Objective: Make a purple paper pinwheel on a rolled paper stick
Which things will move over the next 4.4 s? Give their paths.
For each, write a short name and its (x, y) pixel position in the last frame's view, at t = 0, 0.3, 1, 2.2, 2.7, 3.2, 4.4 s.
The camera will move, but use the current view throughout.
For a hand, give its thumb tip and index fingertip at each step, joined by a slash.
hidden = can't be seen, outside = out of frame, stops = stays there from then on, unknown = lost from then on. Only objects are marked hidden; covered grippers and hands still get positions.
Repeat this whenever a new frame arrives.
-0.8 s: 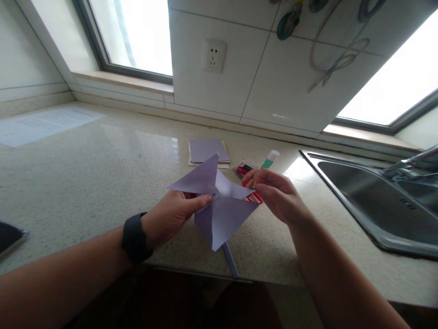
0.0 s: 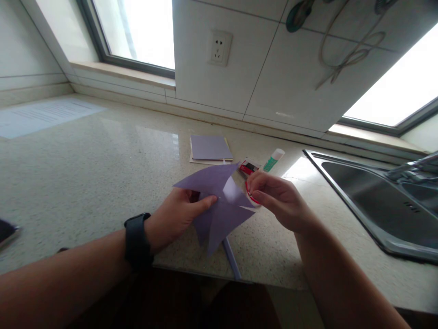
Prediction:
left hand: (221, 196)/(221, 186) (223, 198)/(223, 190) (223, 195)/(220, 188) (213, 186)/(216, 187) (213, 185)/(215, 189) (213, 184)/(216, 187) (216, 186)/(220, 184)
right hand: (251, 192)/(253, 197) (243, 195)/(244, 198) (238, 197)/(238, 199) (250, 183)/(246, 183) (251, 183)/(247, 183) (251, 183)/(248, 183) (244, 198)/(244, 200)

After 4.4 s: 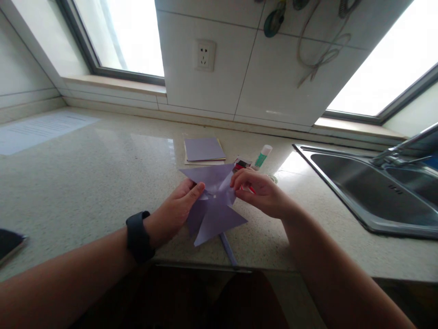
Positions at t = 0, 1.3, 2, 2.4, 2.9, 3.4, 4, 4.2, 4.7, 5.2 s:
left hand: (208, 183)/(213, 181) (217, 197)/(217, 184) (218, 199)/(219, 185) (218, 199)/(218, 183) (217, 200)/(217, 191) (215, 197)/(215, 198) (214, 195)/(216, 188) (214, 195)/(215, 188) (213, 195)/(215, 192) (214, 195)/(215, 193)
right hand: (235, 191)/(235, 193) (222, 199)/(224, 196) (222, 199)/(223, 198) (225, 189)/(227, 184) (224, 190)/(222, 191) (220, 202)/(212, 199) (220, 195)/(217, 194) (217, 197)/(216, 196) stops

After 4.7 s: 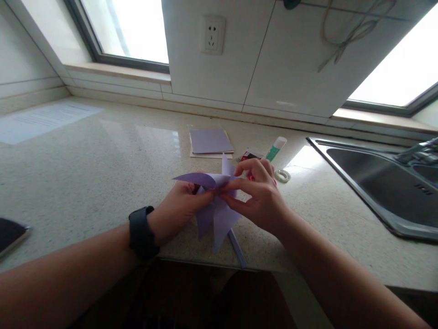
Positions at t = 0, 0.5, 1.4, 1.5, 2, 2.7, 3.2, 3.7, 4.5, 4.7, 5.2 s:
purple paper pinwheel: (217, 196) (217, 197) (222, 190) stops
left hand: (222, 191)/(224, 187) (223, 191)/(223, 189) (217, 182)/(217, 176) (219, 182)/(219, 177) (223, 181)/(224, 179) (225, 185)/(225, 177) (227, 190)/(227, 178) (229, 189)/(227, 174) (226, 189)/(224, 177) (225, 184)/(224, 175) (210, 166)/(207, 160)
right hand: (223, 192)/(222, 191) (223, 193)/(222, 190) (247, 167)/(234, 170) (243, 173)/(230, 174) (231, 190)/(222, 185) (228, 187)/(221, 177) (223, 189)/(223, 182) stops

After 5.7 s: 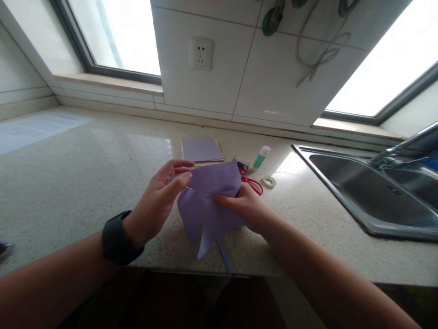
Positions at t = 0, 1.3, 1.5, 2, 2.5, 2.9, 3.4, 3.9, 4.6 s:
left hand: (192, 170)/(193, 164) (201, 199)/(215, 195) (199, 198)/(213, 199) (199, 195)/(212, 196) (202, 198)/(212, 195) (202, 197)/(212, 193) (205, 199)/(212, 192) (206, 200)/(213, 193) (207, 197)/(209, 197)

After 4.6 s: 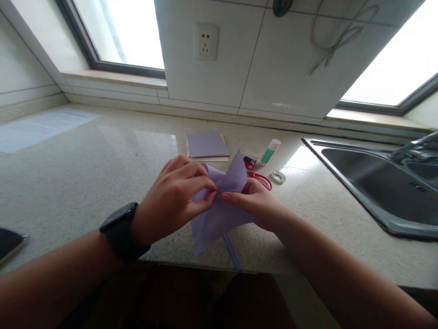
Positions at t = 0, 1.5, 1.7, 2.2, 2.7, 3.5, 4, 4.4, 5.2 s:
purple paper pinwheel: (219, 198) (222, 194) (223, 194) (224, 193) (223, 193) (223, 187) (227, 186) (222, 193) (219, 194)
left hand: (215, 192)/(216, 193) (214, 199)/(220, 198) (211, 198)/(223, 200) (214, 200)/(224, 196) (207, 186)/(207, 179) (206, 183)/(199, 180) (205, 190)/(207, 186) (218, 192)/(206, 191) (219, 186)/(203, 178)
right hand: (219, 196)/(215, 193) (222, 191)/(221, 190) (222, 190)/(220, 188) (222, 191)/(219, 185) (223, 188)/(222, 186) (226, 183)/(225, 184) (228, 181)/(227, 183) (223, 187)/(224, 190) unknown

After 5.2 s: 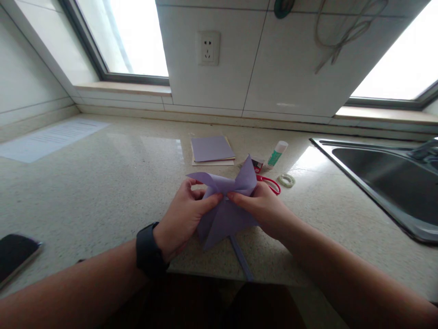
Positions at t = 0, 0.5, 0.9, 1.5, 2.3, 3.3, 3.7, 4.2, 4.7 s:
left hand: (225, 192)/(208, 184) (225, 194)/(212, 183) (223, 193)/(213, 184) (223, 194)/(216, 186) (221, 194)/(217, 188) (225, 199)/(221, 188) (226, 198)/(224, 190) (225, 194)/(209, 181) (200, 218)/(193, 203)

